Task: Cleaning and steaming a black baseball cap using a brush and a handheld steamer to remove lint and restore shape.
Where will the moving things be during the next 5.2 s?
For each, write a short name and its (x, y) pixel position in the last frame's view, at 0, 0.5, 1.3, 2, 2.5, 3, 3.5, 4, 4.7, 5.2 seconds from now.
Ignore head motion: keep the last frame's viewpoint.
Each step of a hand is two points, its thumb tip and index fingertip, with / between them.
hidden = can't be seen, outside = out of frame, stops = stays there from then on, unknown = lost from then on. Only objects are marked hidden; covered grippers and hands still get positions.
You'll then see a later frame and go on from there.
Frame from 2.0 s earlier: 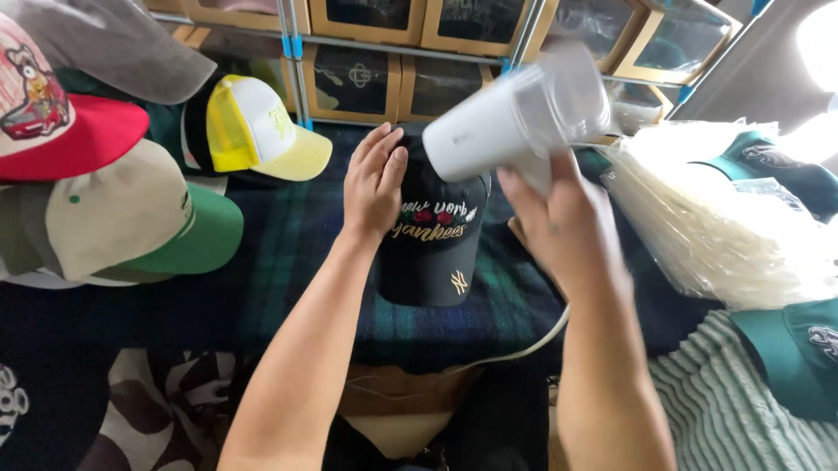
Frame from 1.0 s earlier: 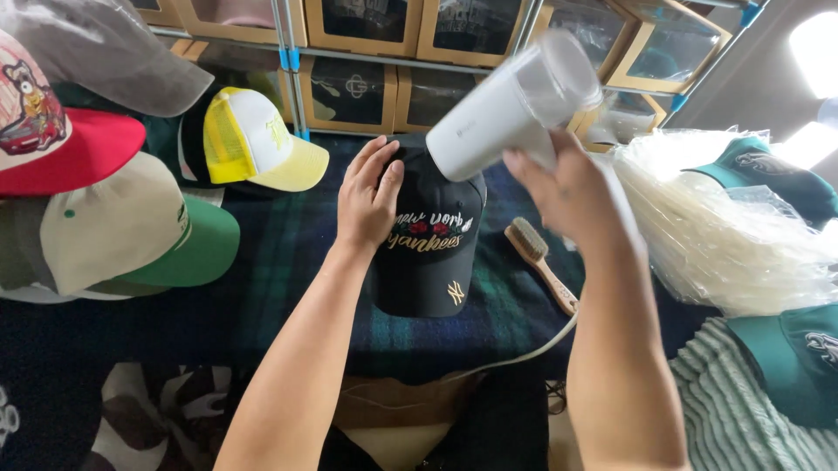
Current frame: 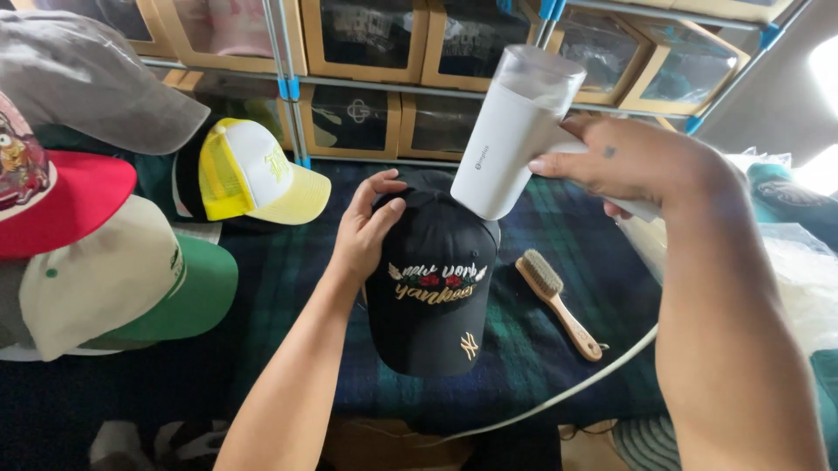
black Yankees baseball cap: (432, 277) (430, 277) (433, 272) (435, 275) (433, 272) (431, 273) (430, 273) (427, 271) (419, 268) (416, 268)
white handheld steamer: (516, 136) (519, 137) (537, 200) (505, 130) (516, 171) (568, 200) (563, 207) (574, 245) (313, 144) (421, 109)
left hand: (399, 203)/(401, 186) (399, 201)/(401, 185) (395, 200)/(400, 187) (399, 202)/(403, 187) (394, 199)/(398, 186) (394, 202)/(397, 188) (391, 200)/(396, 187) (387, 204)/(397, 185) (344, 200)/(340, 208) (384, 133)/(386, 102)
right hand: (533, 161)/(547, 148) (544, 169)/(578, 151) (557, 214)/(542, 224) (529, 166)/(548, 143) (531, 179)/(542, 196) (573, 230)/(568, 231) (574, 233)/(568, 223) (574, 286)/(564, 274) (395, 252)/(392, 233) (434, 239)/(437, 211)

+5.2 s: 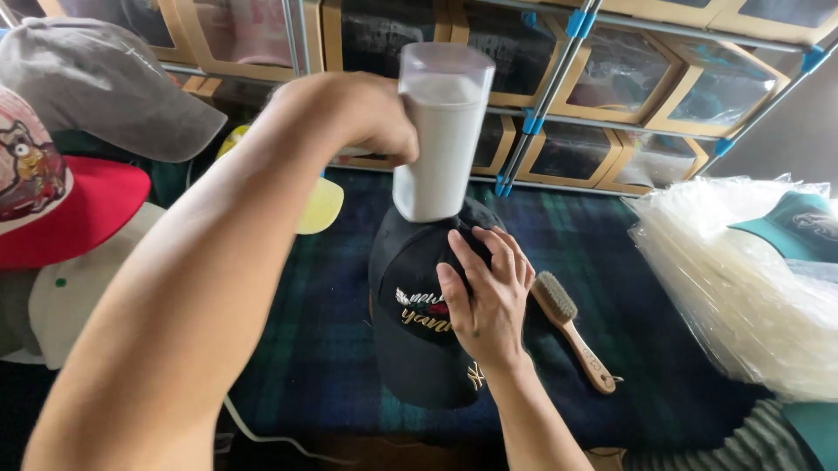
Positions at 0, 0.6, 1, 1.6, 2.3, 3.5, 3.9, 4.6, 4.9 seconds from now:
black Yankees baseball cap: (426, 298) (426, 298) (426, 298) (426, 298) (445, 289) (437, 296) stops
white handheld steamer: (439, 133) (463, 126) (440, 126) (461, 131) (304, 243) (375, 139) (466, 123) (305, 229) (294, 257)
left hand: (399, 159)/(403, 123) (417, 139)/(413, 127) (401, 147)/(396, 127) (420, 152)/(419, 134) (320, 279)/(303, 280) (361, 181)/(331, 173) (429, 145)/(426, 113) (312, 265)/(299, 267) (311, 292)/(293, 295)
right hand: (445, 269)/(450, 239) (442, 272)/(453, 237) (438, 277)/(453, 238) (440, 278)/(455, 239) (458, 197)/(455, 191) (478, 222)/(470, 204) (497, 219)/(482, 204) stops

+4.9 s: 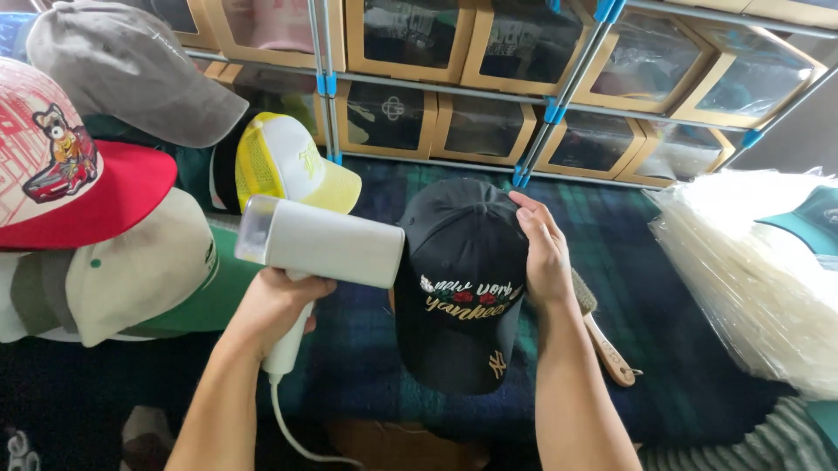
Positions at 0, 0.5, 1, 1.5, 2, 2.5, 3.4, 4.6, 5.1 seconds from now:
black Yankees baseball cap: (461, 285) (461, 284) (468, 277) (463, 298) (477, 296) (461, 273) (458, 274) (464, 279) (457, 271)
white handheld steamer: (321, 245) (388, 165) (370, 334) (449, 207) (516, 220) (360, 331) (299, 243) stops
wooden-handled brush: (600, 332) (600, 332) (600, 332) (600, 332) (600, 332) (600, 332) (585, 311) (620, 282) (598, 310)
left hand: (337, 280)/(319, 282) (379, 235)/(351, 224) (402, 320)/(372, 328) (412, 288)/(389, 263) (445, 298)/(441, 257) (340, 362)/(328, 340) (328, 266)/(286, 284) (416, 339)/(392, 311) (418, 335)/(392, 307)
right hand: (519, 212)/(509, 193) (488, 197)/(479, 189) (504, 190)/(484, 179) (502, 206)/(486, 192) (516, 209)/(498, 189) (543, 230)/(534, 206) (581, 322)/(595, 304) (609, 312)/(617, 287) (583, 329)/(587, 323)

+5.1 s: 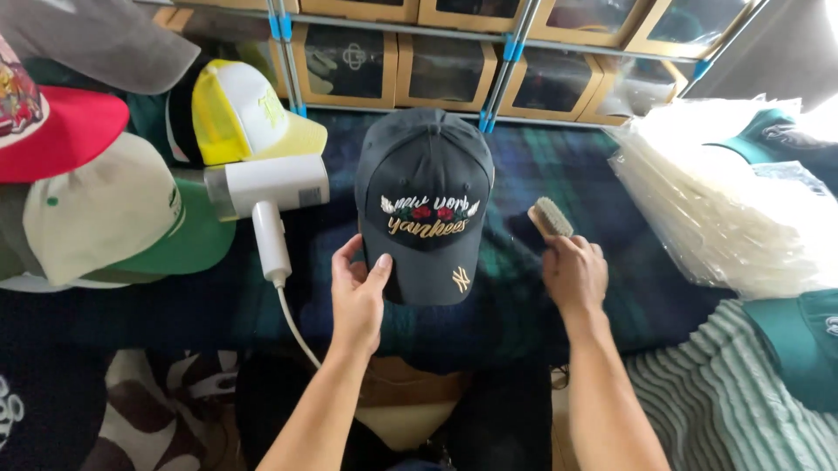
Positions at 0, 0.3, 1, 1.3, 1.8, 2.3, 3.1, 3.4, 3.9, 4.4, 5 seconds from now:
black Yankees baseball cap: (424, 207) (424, 210) (423, 137) (419, 135) (428, 96) (423, 267) (416, 276) (419, 271) (416, 253) (425, 265) (418, 265)
wooden-handled brush: (559, 235) (568, 251) stops
left hand: (385, 256)/(359, 235) (361, 194)/(341, 187) (367, 93)/(361, 114) (367, 97)/(364, 117) (368, 99)/(366, 94) (363, 272)/(346, 231) (358, 213)/(365, 214) (341, 198)/(348, 203) (387, 167)/(391, 168) (411, 171)/(404, 177) (382, 179)/(391, 165)
right hand: (544, 251)/(548, 245) (496, 182)/(482, 175) (472, 92)/(457, 104) (465, 97)/(456, 105) (481, 61)/(467, 81) (485, 230)/(484, 221) (460, 213)/(455, 210) (494, 189)/(480, 182) (477, 211)/(450, 209) (448, 193)/(445, 200) (449, 190)/(440, 192)

